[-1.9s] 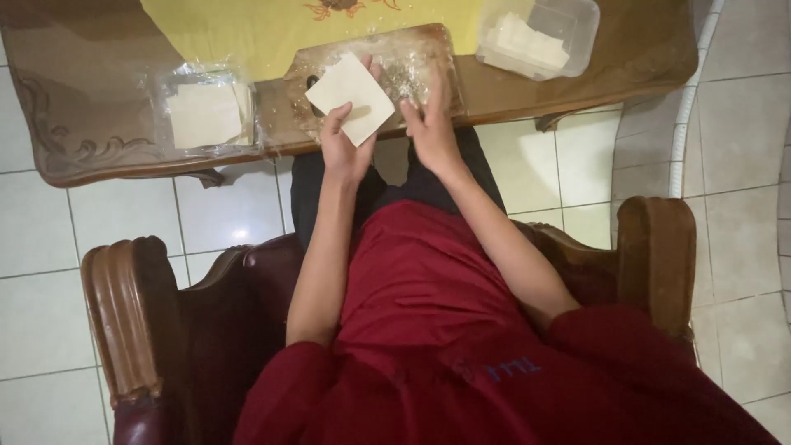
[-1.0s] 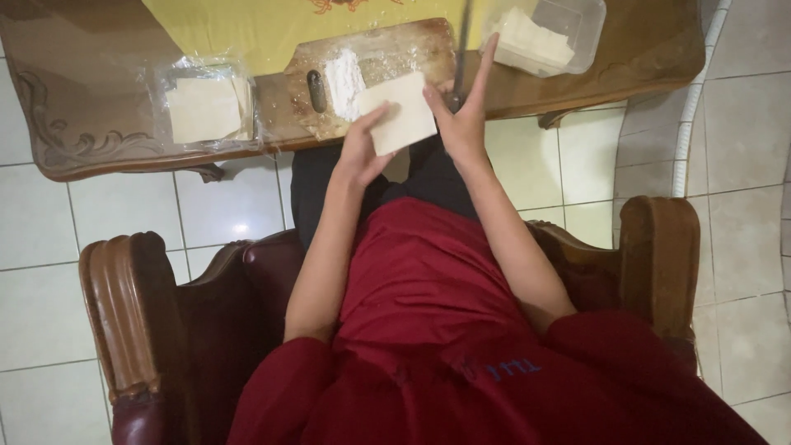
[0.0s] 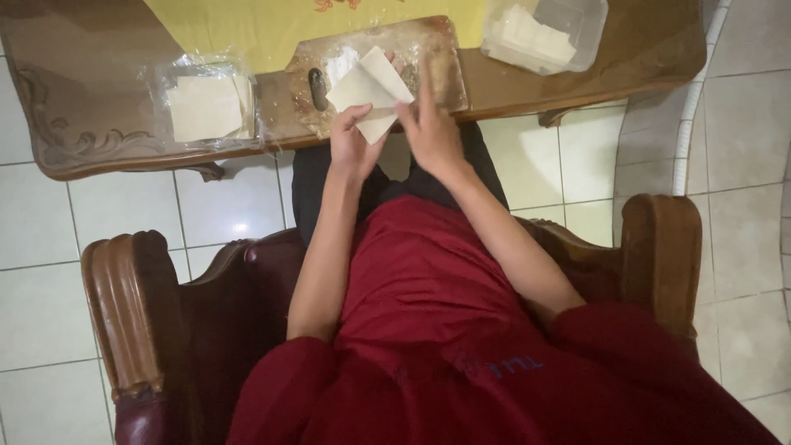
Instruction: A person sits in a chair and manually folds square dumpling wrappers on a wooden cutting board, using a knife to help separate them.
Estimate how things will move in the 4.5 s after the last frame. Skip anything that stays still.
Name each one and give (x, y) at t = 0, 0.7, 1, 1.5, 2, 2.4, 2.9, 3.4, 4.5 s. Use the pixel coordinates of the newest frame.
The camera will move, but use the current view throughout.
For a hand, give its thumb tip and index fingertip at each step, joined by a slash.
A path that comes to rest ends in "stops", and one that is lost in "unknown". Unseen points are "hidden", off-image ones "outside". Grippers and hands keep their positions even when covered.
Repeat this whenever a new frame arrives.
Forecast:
pale dumpling wrapper stack: (370, 93) (353, 94) (338, 94) (334, 94) (338, 93) (405, 135) (409, 170) (398, 145) (320, 97)
dark-handled kitchen knife: (413, 114) (428, 93) (451, 97) (423, 110) (409, 113) (419, 98) (404, 115) (452, 98) (397, 125)
left hand: (372, 105)/(376, 74) (350, 99)/(348, 63) (334, 95)/(331, 60) (327, 80)/(324, 66) (330, 77)/(329, 61) (405, 127)/(416, 122) (431, 162)/(445, 153) (397, 139)/(414, 131) (276, 95)/(286, 55)
right hand: (396, 102)/(425, 51) (424, 102)/(435, 64) (445, 104)/(445, 83) (422, 117)/(421, 98) (412, 121)/(406, 99) (427, 111)/(428, 92) (400, 123)/(403, 101) (451, 104)/(454, 85) (391, 136)/(393, 114)

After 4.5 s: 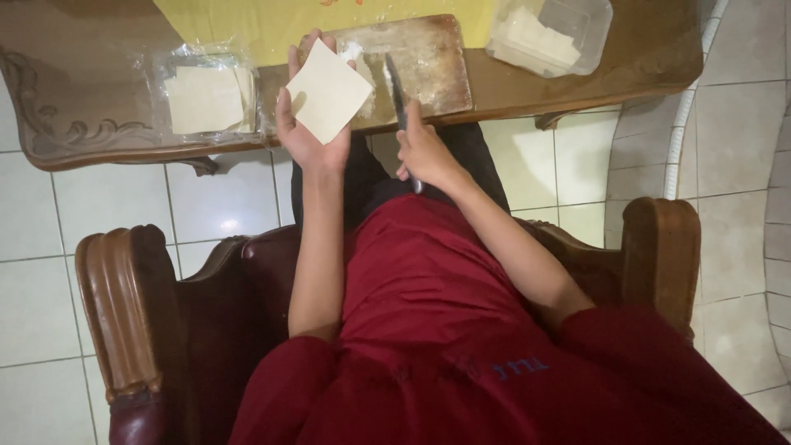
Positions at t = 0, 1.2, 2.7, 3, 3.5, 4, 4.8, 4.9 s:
right hand: (397, 134)/(399, 111) (387, 129)/(391, 122) (392, 133)/(392, 111) (388, 133)/(387, 111) (392, 120)/(391, 92) (382, 124)/(384, 91) (386, 113)/(388, 83) (389, 113)/(391, 82)

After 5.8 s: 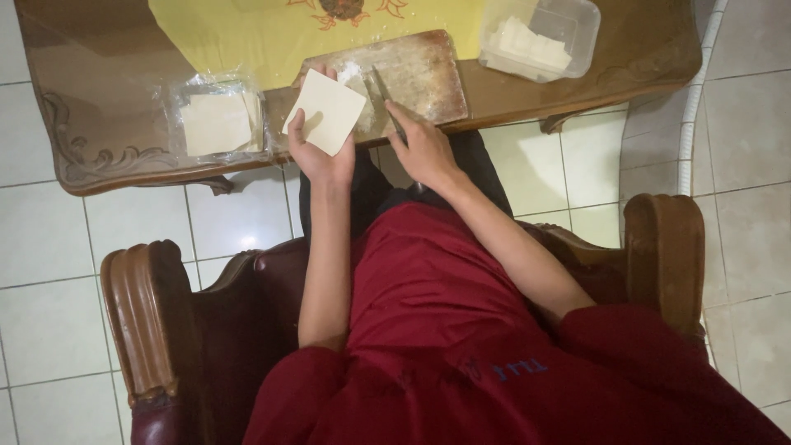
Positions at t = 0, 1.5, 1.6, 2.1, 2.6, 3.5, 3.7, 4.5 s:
pale dumpling wrapper stack: (326, 111) (409, 81) stops
dark-handled kitchen knife: (397, 126) (435, 108) (437, 104) (423, 108) stops
left hand: (294, 96)/(306, 79) (421, 104)/(414, 75) (414, 105)/(410, 77) (411, 98)/(409, 72) stops
right hand: (390, 129)/(385, 100) (428, 112)/(432, 77) (432, 106)/(434, 72) (421, 108)/(414, 79) (421, 109)/(414, 81) (422, 106)/(413, 79) (421, 104)/(412, 77) (424, 111)/(415, 83)

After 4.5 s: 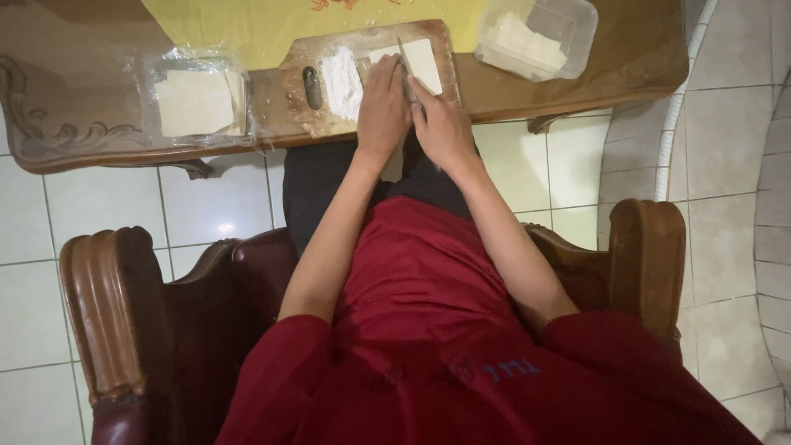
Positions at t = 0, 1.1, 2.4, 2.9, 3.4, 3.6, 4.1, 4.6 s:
dark-handled kitchen knife: (417, 101) (420, 106) (424, 114) (423, 118) (421, 107) (426, 118) (425, 120) (420, 110)
right hand: (417, 104)/(409, 75) (416, 107)/(409, 78) (418, 114)/(415, 86) (420, 120)/(416, 94) (417, 108)/(413, 80) (424, 124)/(420, 96) (423, 125)/(419, 96) (416, 112)/(413, 82)

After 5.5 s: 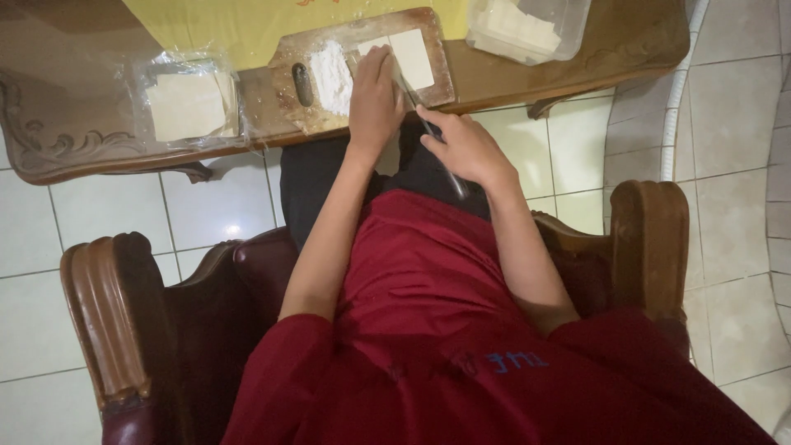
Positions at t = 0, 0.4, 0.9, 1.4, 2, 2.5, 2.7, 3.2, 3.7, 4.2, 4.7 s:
pale dumpling wrapper stack: (397, 63) (397, 63) (396, 63) (398, 64) (400, 65) (413, 68) stops
dark-handled kitchen knife: (429, 127) (432, 134) (438, 146) stops
left hand: (395, 83)/(392, 51) (391, 83)/(393, 51) (393, 84)/(392, 52) (380, 57)/(378, 35) (374, 53)/(380, 35) (401, 60)/(428, 46) (421, 38)/(438, 28) (409, 27)/(426, 14) (422, 50)/(418, 15) (417, 54)/(417, 21) (416, 53)/(417, 25)
right hand: (423, 138)/(417, 106) (429, 143)/(423, 114) (433, 151)/(426, 122) (435, 152)/(424, 122) stops

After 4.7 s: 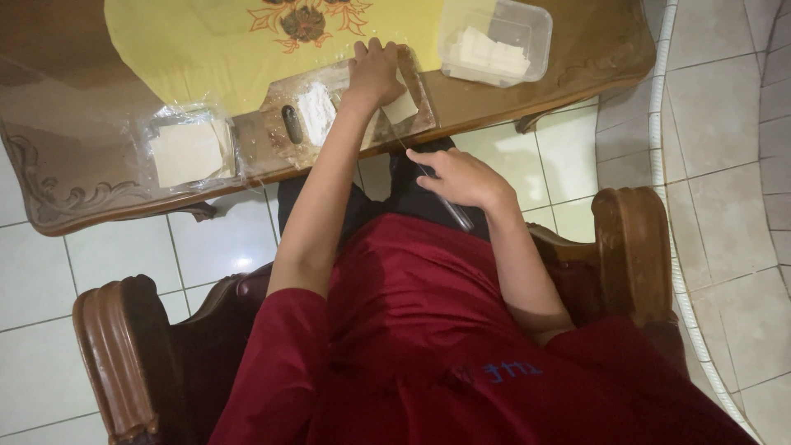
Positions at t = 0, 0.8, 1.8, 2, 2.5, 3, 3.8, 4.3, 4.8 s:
dark-handled kitchen knife: (425, 169) (429, 166) (444, 154) (451, 153) (442, 136) (448, 134) (442, 126) stops
left hand: (396, 86)/(394, 61) (372, 82)/(370, 67) (378, 119)/(371, 91) (371, 122)/(371, 94) (384, 116)/(371, 94) stops
right hand: (421, 180)/(405, 152) (425, 175)/(412, 144) (438, 163)/(428, 132) (443, 159)/(432, 127) (433, 138)/(428, 112) (443, 138)/(434, 112) (444, 131)/(432, 108) (437, 130)/(428, 104) (433, 134)/(423, 106)

